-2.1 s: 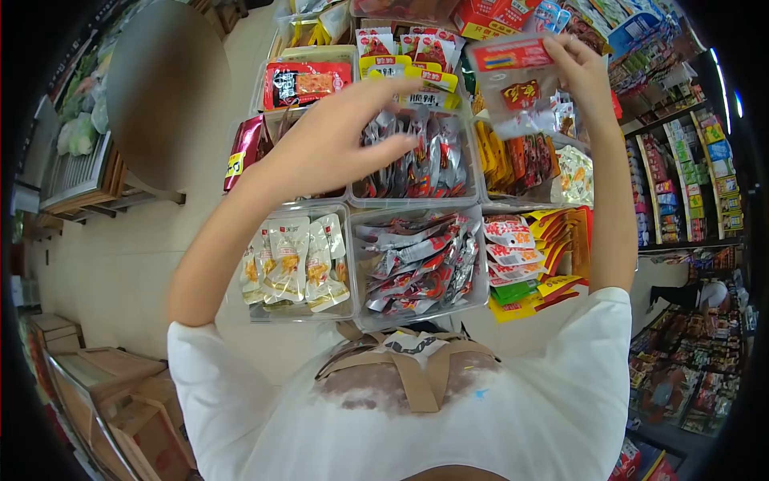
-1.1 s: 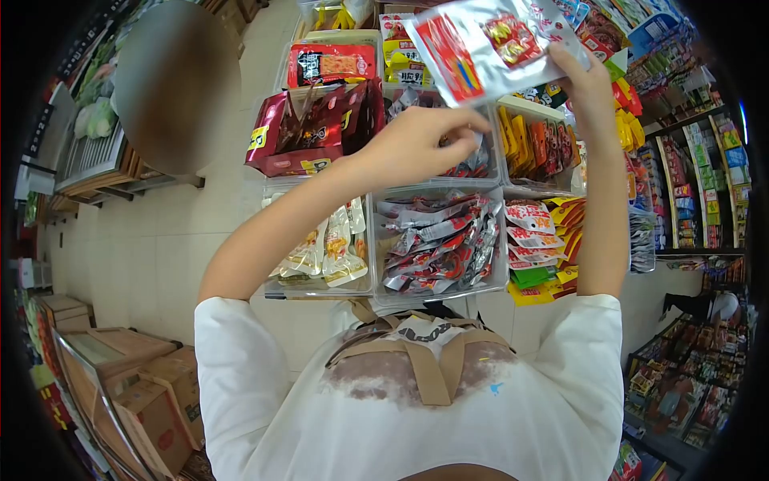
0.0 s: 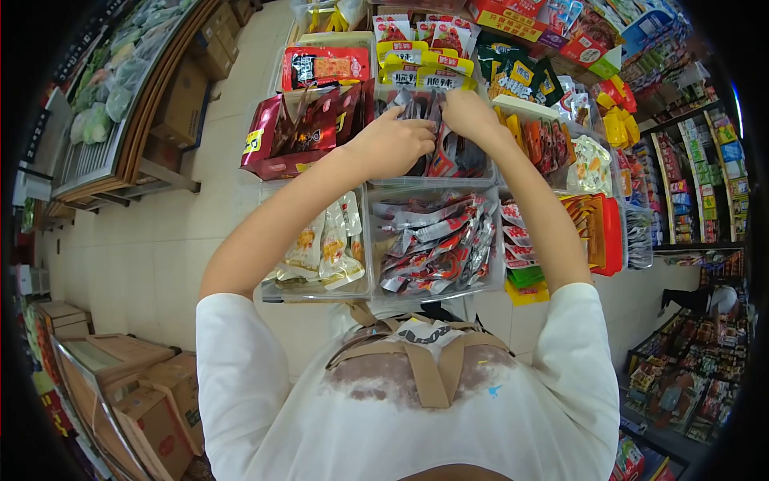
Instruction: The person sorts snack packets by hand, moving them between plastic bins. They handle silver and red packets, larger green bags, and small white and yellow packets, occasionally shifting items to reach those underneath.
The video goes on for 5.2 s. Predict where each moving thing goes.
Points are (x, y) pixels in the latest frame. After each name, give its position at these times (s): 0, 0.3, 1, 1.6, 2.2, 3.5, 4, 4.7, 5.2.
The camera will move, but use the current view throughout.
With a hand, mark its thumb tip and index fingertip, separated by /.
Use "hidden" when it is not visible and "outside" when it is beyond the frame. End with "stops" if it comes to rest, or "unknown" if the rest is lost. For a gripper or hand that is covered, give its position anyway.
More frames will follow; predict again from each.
left hand: (412, 152)/(425, 147) (415, 154)/(430, 144) (430, 161)/(446, 147) (437, 167)/(444, 161) (251, 158)/(260, 135) (321, 237)/(327, 206) (391, 251)/(399, 221) (461, 202)/(473, 171) (446, 192)/(453, 166)
right hand: (451, 109)/(451, 107) (450, 105)/(449, 103) (442, 106)/(443, 103) (441, 107)/(444, 103) (457, 86)/(442, 87) (590, 123)/(591, 99) (588, 105)/(579, 85) (531, 79)/(528, 57) (527, 93)/(522, 77)

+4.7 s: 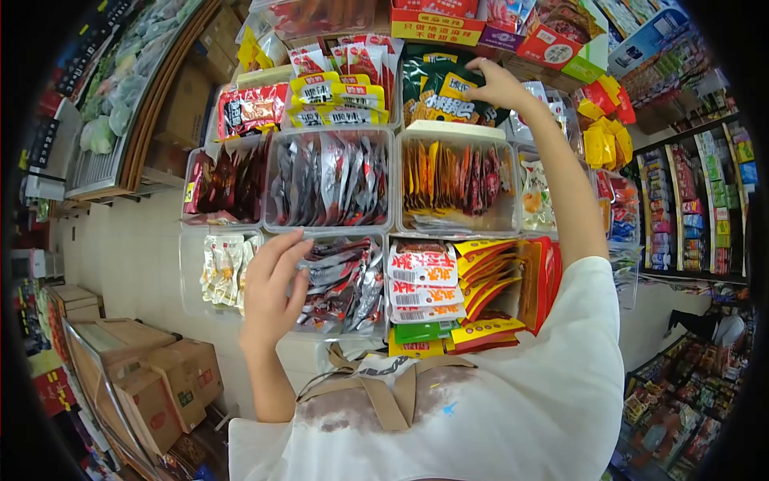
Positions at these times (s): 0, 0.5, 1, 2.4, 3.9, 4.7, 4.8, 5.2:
bunch of green and yellow snack bags: (449, 91) (444, 89) (452, 93) (524, 39) (278, 271) (295, 260) (294, 260) (295, 275)
green and yellow snack bag: hidden hidden hidden hidden (442, 111) (483, 99) (487, 92) (434, 88)
green and yellow snack bag: hidden hidden hidden (542, 61) (288, 269) stops
left hand: (299, 270)/(304, 243) (293, 257)/(297, 232) (292, 250)/(297, 228) (292, 244)/(298, 220) (250, 256)/(224, 205) (277, 279)/(243, 237) (276, 279)/(243, 237) (267, 284)/(257, 267)
right hand: (467, 94)/(469, 66) (455, 113)/(455, 92) (453, 84)/(460, 72) (582, 23)/(584, 12) (291, 224)/(298, 188) (504, 100)/(512, 93) (506, 87)/(515, 78) (503, 53)/(502, 35)

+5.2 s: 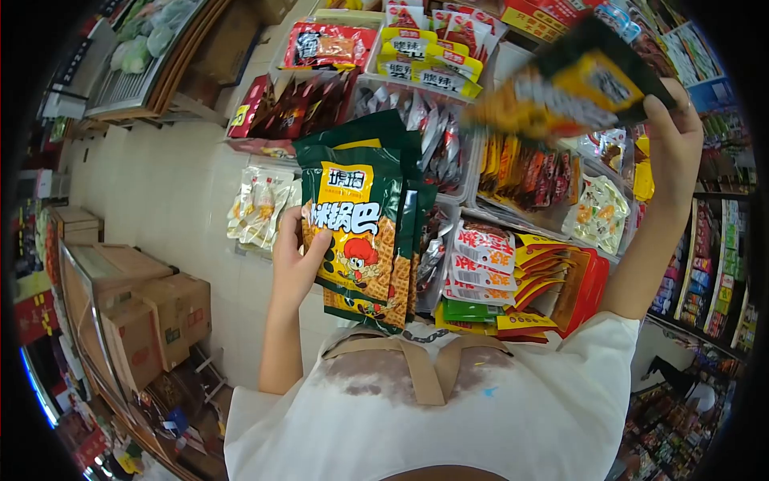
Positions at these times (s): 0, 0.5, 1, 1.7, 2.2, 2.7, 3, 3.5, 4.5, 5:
green and yellow snack bag: (568, 90) (446, 198) (581, 76) (499, 82) (499, 81) (502, 74) (499, 75) hidden hidden hidden
green and yellow snack bag: (350, 221) (301, 191) (348, 197) (321, 202) (276, 108) (333, 32) outside (552, 36) (504, 70) (504, 82)
left hand: (324, 232)/(315, 211) (281, 213)/(268, 189) (326, 213)/(312, 187) (304, 215)/(285, 186) (252, 127)/(238, 94) (299, 45)/(288, 15) outside (545, 39)/(521, 17) (504, 90)/(511, 78) (511, 80)/(524, 65)
right hand: (637, 91)/(634, 74) (478, 131)/(466, 121) (629, 95)/(629, 93) (503, 70)/(503, 70) (508, 94)/(500, 94) (500, 69)/(495, 68) (508, 49)/(502, 58) (583, 43)/(578, 38) (507, 57)/(492, 63) (543, 76)/(539, 80)

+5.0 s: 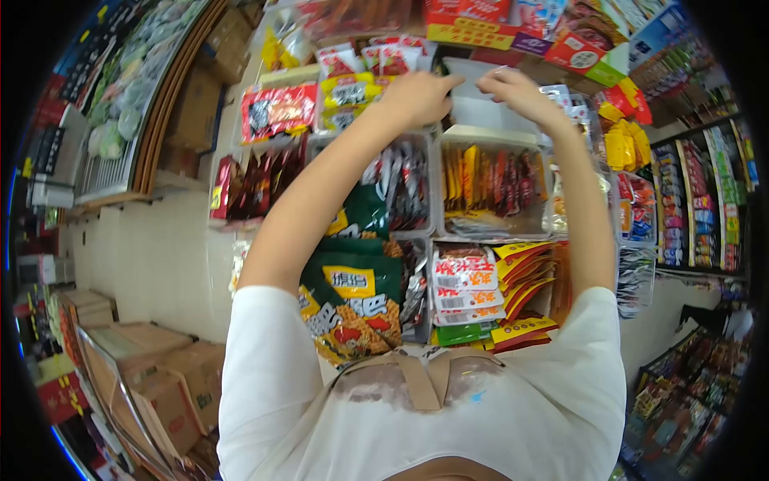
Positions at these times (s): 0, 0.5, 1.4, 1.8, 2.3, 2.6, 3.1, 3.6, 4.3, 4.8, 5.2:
green and yellow snack bag: (359, 302) (359, 302) (458, 143) (504, 68) (461, 100) (456, 107) (455, 113) (449, 101) (449, 101) hidden hidden
green and yellow snack bag: hidden hidden hidden (346, 300) (346, 300) (346, 300) (346, 300) (346, 300) (371, 266) (467, 114) (488, 79)
left hand: (447, 100)/(458, 79) (447, 71)/(446, 60) unknown
right hand: (478, 85)/(477, 88) (368, 339)/(376, 306) unknown

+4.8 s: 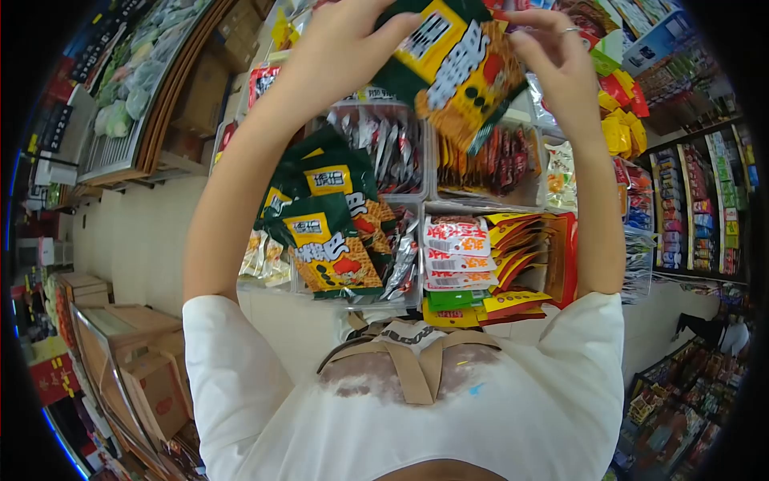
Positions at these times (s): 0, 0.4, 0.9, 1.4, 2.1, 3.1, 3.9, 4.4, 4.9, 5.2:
green and yellow snack bag: (452, 66) (482, 58) (456, 82) (448, 76) (455, 78) (451, 78) (457, 72) hidden hidden hidden
green and yellow snack bag: (323, 247) (323, 247) (323, 247) (323, 247) (323, 247) (323, 247) (336, 202) (483, 66) (464, 75) (469, 79)
left hand: (415, 22)/(407, 11) (483, 34)/(469, 28) (460, 48)/(450, 40) (416, 38)/(409, 36) (447, 58)/(443, 43) (342, 122)/(358, 99) (319, 180)/(293, 155) (475, 24)/(461, 20) (464, 36)/(454, 36) (444, 42)/(438, 41)
right hand: (515, 44)/(515, 26) (510, 80)/(511, 75) (463, 89)/(461, 90) (454, 108)/(466, 69) (469, 88)/(467, 87) (463, 81)/(467, 85) (521, 67)/(509, 64) (524, 62)/(515, 50) (477, 96)/(476, 98) (479, 98)/(477, 101)

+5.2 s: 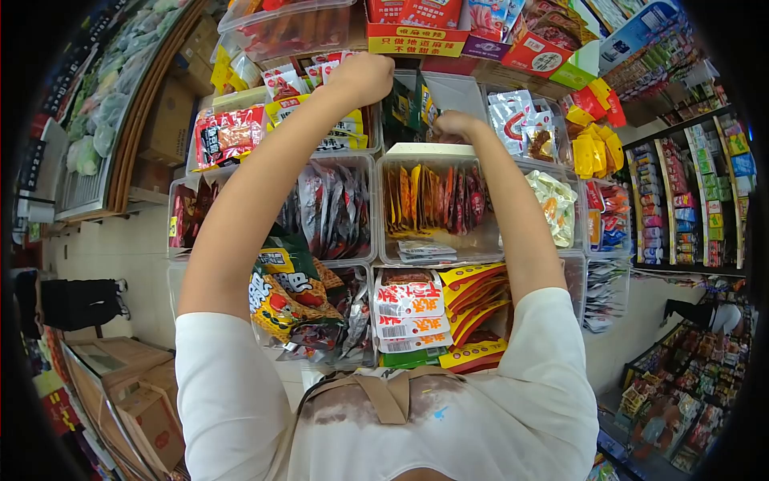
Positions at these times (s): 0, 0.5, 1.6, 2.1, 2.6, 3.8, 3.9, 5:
green and yellow snack bag: (267, 301) (267, 301) (267, 301) (267, 301) (267, 301) (257, 300) (263, 302) (438, 113)
left hand: (389, 76)/(383, 73) (418, 103)/(394, 91) (384, 98)/(380, 80) (415, 98)/(389, 93) (415, 90)/(394, 85) (234, 278)/(222, 245) (232, 279)/(222, 256) (441, 76)/(440, 65)
right hand: (434, 130)/(433, 132) (434, 136)/(430, 137) (434, 133)/(432, 134) (434, 132)/(431, 134) (430, 126)/(429, 129) (433, 125)/(432, 125) (432, 126)/(430, 128) (438, 108)/(435, 119)

